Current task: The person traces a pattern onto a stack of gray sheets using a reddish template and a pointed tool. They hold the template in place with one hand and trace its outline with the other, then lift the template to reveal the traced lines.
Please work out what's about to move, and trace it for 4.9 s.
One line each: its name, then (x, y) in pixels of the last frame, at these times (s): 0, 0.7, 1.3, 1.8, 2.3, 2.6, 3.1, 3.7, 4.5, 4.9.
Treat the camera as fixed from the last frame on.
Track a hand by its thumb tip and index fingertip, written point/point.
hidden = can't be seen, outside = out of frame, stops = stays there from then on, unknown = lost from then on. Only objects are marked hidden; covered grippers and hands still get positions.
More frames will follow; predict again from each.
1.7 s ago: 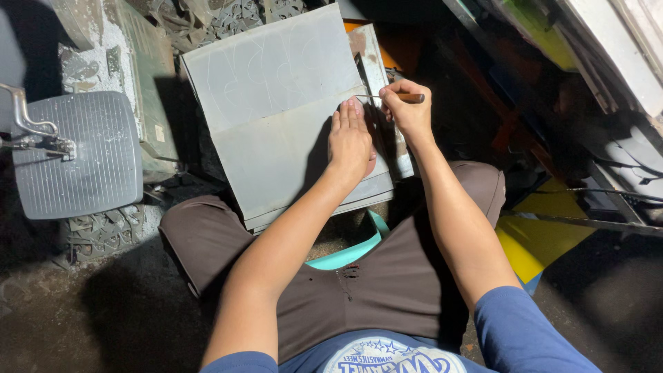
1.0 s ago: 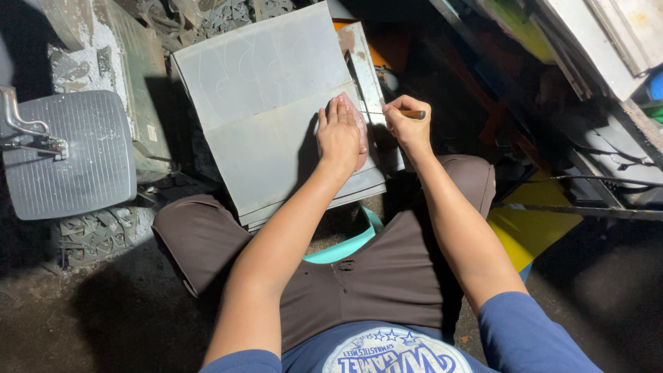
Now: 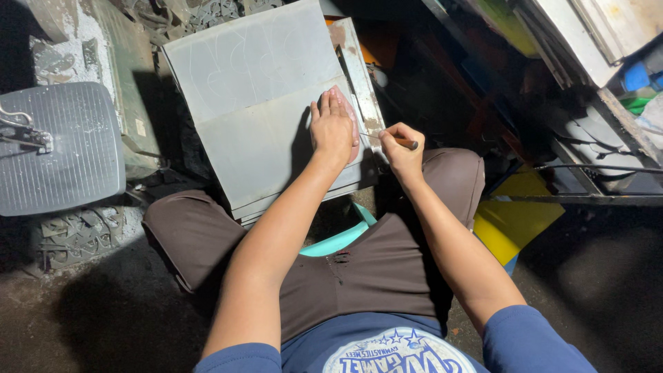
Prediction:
reddish curved template: (351, 123) (350, 121) (351, 122) (351, 122) (350, 145) (351, 145) (351, 145) (350, 146) (345, 117) (350, 121)
wooden-handled awl: (397, 140) (382, 172) (373, 182) (368, 186) (362, 181) (359, 180) (355, 181) (362, 184) (362, 133) hidden
left hand: (354, 143)/(338, 99) (353, 141)/(338, 101) (350, 138)/(339, 102) (349, 139)/(339, 106) (347, 143)/(338, 123) (345, 141)/(340, 120) (344, 142)/(340, 121) (340, 136)/(341, 124) (343, 142)/(337, 112) (345, 153)/(334, 100)
right hand: (382, 133)/(382, 140) (370, 160)/(371, 166) (363, 169)/(365, 173) (359, 172)/(360, 175) (348, 169)/(349, 171) (345, 166)/(346, 168) (340, 166)/(343, 167) (351, 175)/(353, 176) (360, 149)/(353, 120) (354, 156)/(351, 123)

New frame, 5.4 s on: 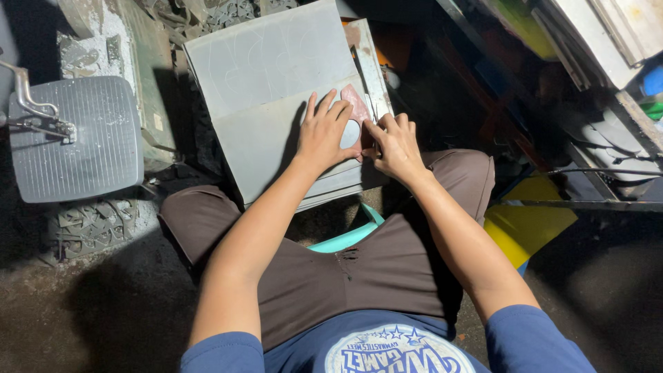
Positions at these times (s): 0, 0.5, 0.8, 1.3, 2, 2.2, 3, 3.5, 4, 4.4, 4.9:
reddish curved template: (363, 119) (365, 120) (363, 120) (363, 120) (362, 119) (362, 122) (358, 116) (356, 116) (356, 111) (357, 113) (350, 104)
wooden-handled awl: hidden hidden (401, 123) (384, 130) (382, 134) (383, 137) (361, 146) (354, 143) (362, 130) (396, 106) (372, 126)
left hand: (359, 159)/(348, 107) (357, 157)/(351, 110) (354, 155)/(347, 102) (350, 154)/(351, 101) (348, 154)/(351, 103) (349, 156)/(350, 104) (344, 142)/(345, 103) (341, 135)/(345, 101) (351, 154)/(344, 103) (349, 145)/(350, 115) (360, 147)/(356, 112)
right hand: (368, 154)/(365, 122) (368, 154)/(366, 123) (388, 119)/(386, 108) (370, 125)/(370, 128) (368, 127)/(368, 129) (371, 128)/(373, 131) (353, 141)/(364, 147) (349, 144)/(351, 144) (354, 132)/(352, 137) (387, 119)/(383, 105) (364, 145)/(358, 126)

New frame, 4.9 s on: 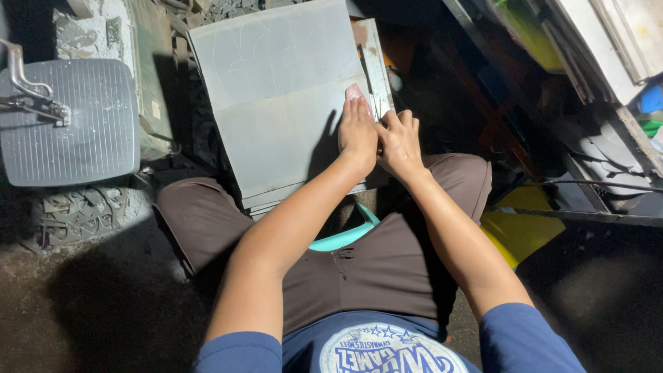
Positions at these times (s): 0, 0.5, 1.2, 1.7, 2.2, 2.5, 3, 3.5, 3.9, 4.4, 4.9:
reddish curved template: (359, 102) (359, 100) hidden hidden hidden hidden (361, 96) (364, 95) (367, 92) (355, 113) (292, 136)
wooden-handled awl: (381, 124) (406, 78) (351, 71) (349, 73) (348, 72) (351, 60) (353, 50) (364, 41) (374, 37) (441, 85) (451, 114)
left hand: (366, 146)/(365, 109) (373, 142)/(378, 117) (374, 150)/(386, 128) (378, 148)/(387, 126) (376, 139)/(381, 114) (379, 136)/(381, 109) (379, 151)/(386, 127) (384, 158)/(383, 130) (382, 144)/(377, 117) (362, 143)/(364, 117) (247, 126)/(241, 119)
right hand: (373, 143)/(368, 124) (388, 77)/(390, 78) (345, 84)/(353, 87) (344, 86)/(353, 88) (340, 89)/(352, 90) (344, 74)/(354, 78) (344, 57)/(353, 63) (354, 43)/(363, 51) (365, 40)/(368, 46) (426, 79)/(424, 75) (440, 106)/(437, 103)

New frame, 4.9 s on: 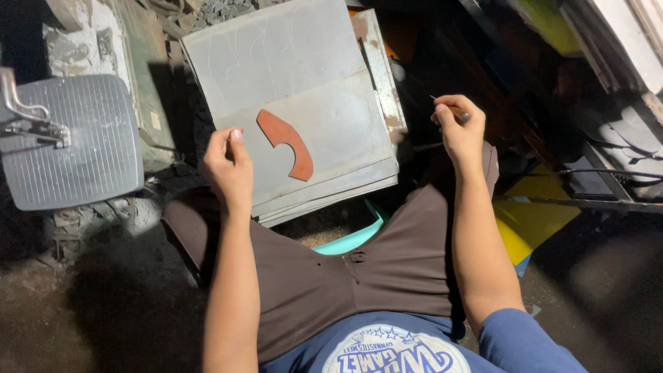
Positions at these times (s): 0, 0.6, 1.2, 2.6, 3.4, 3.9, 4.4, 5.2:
reddish curved template: (290, 140) (286, 134) (283, 130) (332, 130) (315, 101) (340, 137) (332, 137) (337, 131)
wooden-handled awl: (452, 110) (437, 100) (437, 107) (421, 114) stops
left hand: (245, 133)/(239, 126) (302, 146)/(269, 111) (259, 142)/(263, 116) (340, 163)/(331, 124) (301, 117)/(296, 100) (320, 135)/(333, 142) (345, 161)/(327, 110) (348, 157)/(335, 103)
right hand: (440, 102)/(437, 99) (423, 103)/(420, 97) (425, 103)/(421, 102) (409, 114)/(406, 110) (410, 112)/(408, 108) (411, 111)/(410, 107) (410, 112)/(408, 107) (408, 114)/(406, 111)

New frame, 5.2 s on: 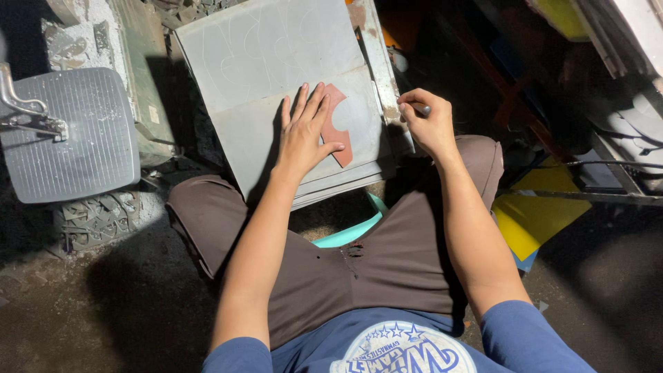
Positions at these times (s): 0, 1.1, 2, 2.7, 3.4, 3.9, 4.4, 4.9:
wooden-handled awl: (414, 106) (357, 79) (342, 90) (432, 62) (364, 93) (392, 73) (354, 95) (353, 99)
right hand: (401, 105)/(399, 102) (354, 98)/(343, 72) (344, 108)/(332, 84) (420, 62)/(419, 47) (369, 100)/(356, 74) (387, 85)/(383, 57) (358, 107)/(343, 83) (356, 110)/(339, 89)

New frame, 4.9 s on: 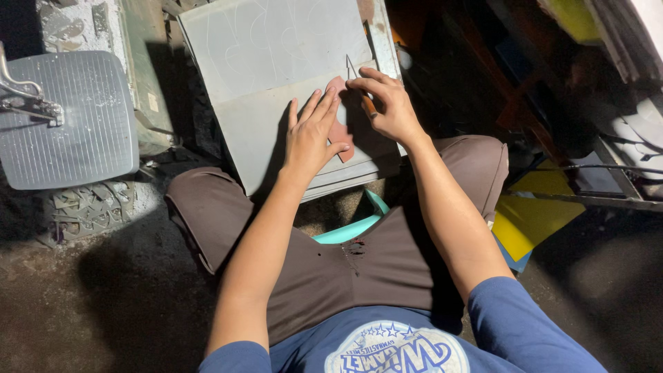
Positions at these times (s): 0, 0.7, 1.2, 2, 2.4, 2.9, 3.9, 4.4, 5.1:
wooden-handled awl: (364, 94) (364, 94) (365, 95) (392, 78) (390, 78) (383, 82) (381, 84) (387, 81) (397, 77)
right hand: (365, 105)/(350, 83) (364, 107)/(350, 83) (364, 107)/(351, 84) (389, 86)/(382, 63) (387, 88)/(380, 64) (379, 91)/(372, 67) (378, 93)/(372, 69) (381, 85)/(378, 67) (383, 72)/(379, 75)

